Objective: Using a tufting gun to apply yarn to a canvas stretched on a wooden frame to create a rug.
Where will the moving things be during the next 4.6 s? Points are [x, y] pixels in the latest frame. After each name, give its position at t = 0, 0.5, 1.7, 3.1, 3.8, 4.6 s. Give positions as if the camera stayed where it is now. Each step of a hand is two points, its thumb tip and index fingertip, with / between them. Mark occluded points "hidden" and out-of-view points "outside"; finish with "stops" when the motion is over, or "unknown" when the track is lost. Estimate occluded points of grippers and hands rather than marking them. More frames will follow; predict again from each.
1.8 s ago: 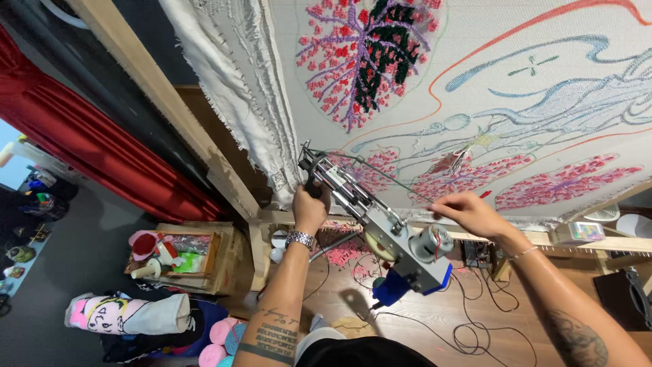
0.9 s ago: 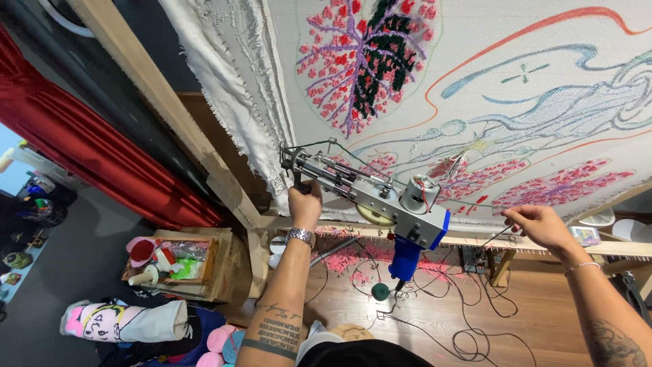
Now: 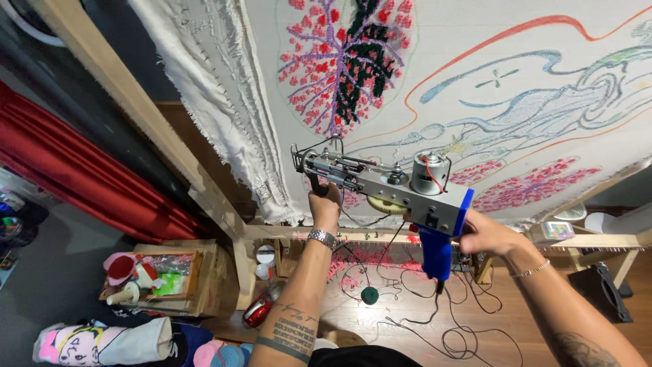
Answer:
silver and blue tufting gun: [399, 194] [436, 189] [498, 175] [492, 142] [462, 132] [453, 131]
dark green yarn strand: [348, 216] [381, 215] [385, 195] [390, 173] [386, 164] [386, 156]
left hand: [334, 181]/[333, 189] [370, 184]/[362, 187] [414, 148]/[421, 154] [422, 127]/[426, 134] [418, 110]/[420, 121] [414, 107]/[392, 122]
right hand: [465, 248]/[432, 208] [458, 234]/[448, 223] [500, 228]/[496, 219] [475, 191]/[472, 179] [443, 174]/[445, 168] [430, 175]/[434, 172]

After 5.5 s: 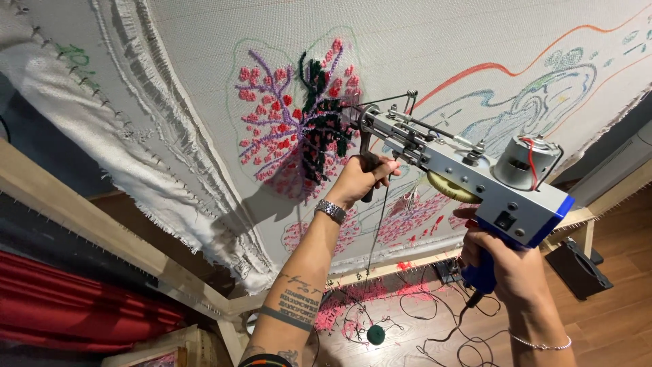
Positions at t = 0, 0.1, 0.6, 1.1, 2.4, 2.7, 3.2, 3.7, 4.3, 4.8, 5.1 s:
silver and blue tufting gun: [473, 179] [475, 178] [461, 175] [453, 169] [453, 172] [473, 181] [456, 177] [424, 161] [425, 161] [466, 175] [467, 179]
dark green yarn strand: [382, 212] [385, 213] [382, 209] [378, 207] [379, 203] [385, 212] [382, 210] [370, 200] [360, 194] [381, 206] [383, 212]
left hand: [393, 162]/[395, 166] [396, 163]/[397, 169] [391, 171]/[391, 171] [392, 168]/[388, 168] [388, 159]/[386, 164] [402, 172]/[396, 172] [396, 174]/[391, 172] [385, 153]/[377, 151] [381, 147]/[380, 147] [400, 164]/[395, 165] [400, 173]/[393, 175]
right hand: [475, 233]/[475, 226] [477, 236]/[473, 226] [468, 230]/[465, 217] [458, 224]/[455, 220] [463, 230]/[462, 218] [484, 240]/[483, 231] [469, 231]/[466, 223] [427, 213]/[429, 208] [428, 212]/[426, 201] [475, 232]/[474, 225] [479, 237]/[478, 227]

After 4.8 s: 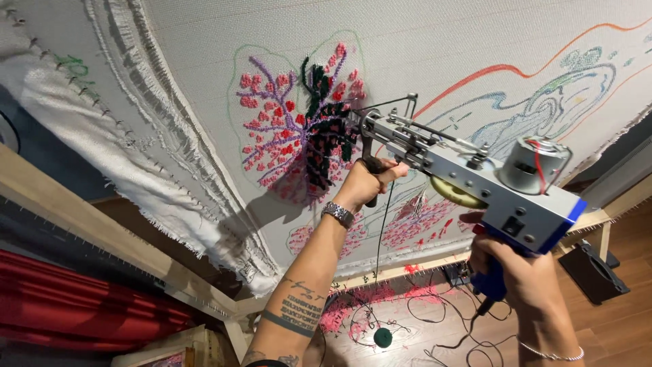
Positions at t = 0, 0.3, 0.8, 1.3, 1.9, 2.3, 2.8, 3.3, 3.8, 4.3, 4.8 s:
silver and blue tufting gun: [475, 181] [475, 186] [465, 183] [431, 169] [437, 170] [462, 183] [489, 193] [474, 193] [439, 174] [426, 167] [441, 173]
dark green yarn strand: [386, 212] [389, 218] [387, 217] [378, 201] [378, 201] [389, 211] [397, 218] [395, 222] [387, 206] [376, 196] [387, 205]
left hand: [405, 169]/[400, 170] [406, 179]/[398, 180] [402, 179]/[400, 176] [389, 159]/[384, 163] [389, 155]/[387, 152] [401, 169]/[396, 171] [414, 178]/[410, 176] [408, 184]/[405, 182] [397, 164]/[388, 166] [381, 151]/[353, 155] [391, 160]/[384, 162]
right hand: [484, 242]/[483, 234] [489, 246]/[488, 236] [478, 241]/[478, 235] [437, 225]/[439, 218] [438, 225]/[441, 222] [470, 241]/[470, 234] [495, 257]/[491, 246] [483, 250]/[476, 233] [446, 230]/[448, 225] [430, 223]/[436, 224] [447, 230]/[451, 223]

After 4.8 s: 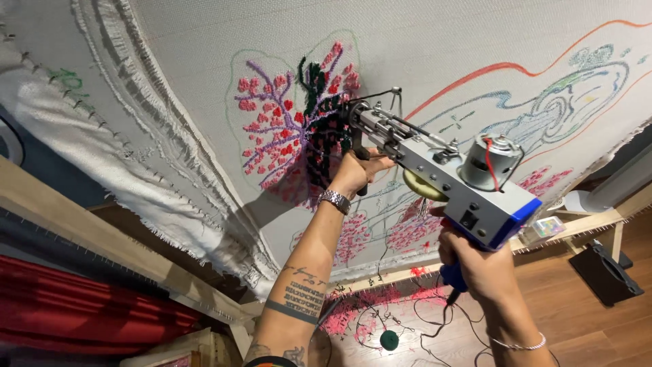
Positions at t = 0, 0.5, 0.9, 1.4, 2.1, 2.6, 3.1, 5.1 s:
silver and blue tufting gun: [442, 175] [487, 196] [475, 198] [484, 201] [530, 218] [537, 222] [539, 224] [483, 214]
dark green yarn strand: [387, 208] [396, 219] [394, 225] [393, 228] [436, 234] stops
left hand: [392, 162]/[385, 164] [416, 175]/[409, 177] [411, 186]/[402, 188] [411, 190]/[400, 195] [348, 126]/[339, 120] [350, 141]/[343, 141] [349, 132]/[345, 132] unknown
right hand: [447, 234]/[451, 227] [495, 259]/[491, 245] [488, 260]/[482, 247] [499, 262]/[496, 251] [536, 285]/[532, 275] [548, 290]/[543, 280] [546, 292]/[536, 277] [501, 270]/[482, 248]

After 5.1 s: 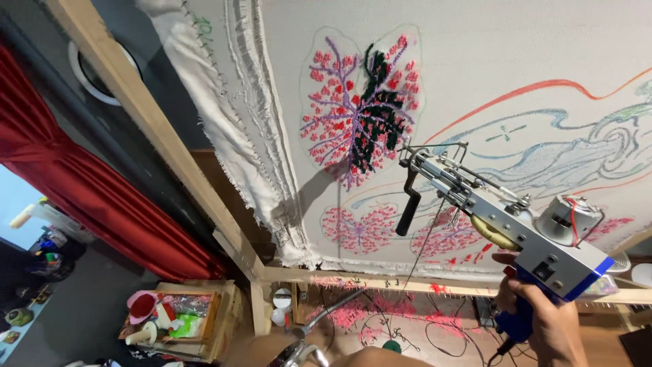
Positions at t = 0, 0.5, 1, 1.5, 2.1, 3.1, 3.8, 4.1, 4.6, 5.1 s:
silver and blue tufting gun: [507, 224] [509, 233] [517, 236] [532, 246] [530, 223] [506, 203] [468, 188] [474, 193] [511, 219] [513, 221]
dark green yarn strand: [426, 243] [426, 243] [409, 260] [413, 255] [421, 229] [417, 218] [410, 208] [417, 207] [417, 223] [418, 229]
right hand: [512, 281]/[499, 258] [522, 290]/[512, 276] [530, 296]/[519, 287] [538, 305]/[529, 292] [523, 281]/[518, 270] [496, 255]/[493, 246] [455, 239]/[459, 233] [462, 243]/[465, 233] [502, 276]/[504, 258] [510, 278]/[512, 269]

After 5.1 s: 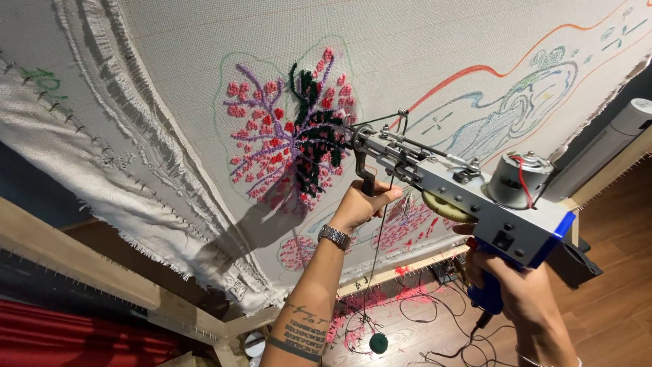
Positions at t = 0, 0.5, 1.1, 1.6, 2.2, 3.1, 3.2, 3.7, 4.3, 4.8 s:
silver and blue tufting gun: [465, 197] [460, 195] [479, 203] [467, 191] [435, 183] [427, 182] [432, 184] [478, 201] [462, 198] [444, 186]
dark green yarn strand: [381, 228] [381, 226] [387, 234] [381, 225] [370, 215] [374, 204] [377, 205] [387, 223] [384, 228] [380, 216]
left hand: [399, 192]/[397, 194] [394, 187]/[395, 186] [403, 194]/[407, 196] [394, 186]/[395, 185] [384, 175]/[382, 174] [372, 166]/[365, 158] [376, 169]/[366, 158] [396, 182]/[401, 181] [392, 189]/[394, 191] [389, 176]/[388, 177]
right hand: [482, 253]/[479, 243] [474, 251]/[469, 242] [495, 261]/[489, 249] [476, 248]/[467, 234] [445, 236]/[442, 226] [431, 237]/[423, 223] [437, 240]/[430, 225] [488, 263]/[480, 248] [474, 256]/[465, 242] [456, 237]/[451, 229]

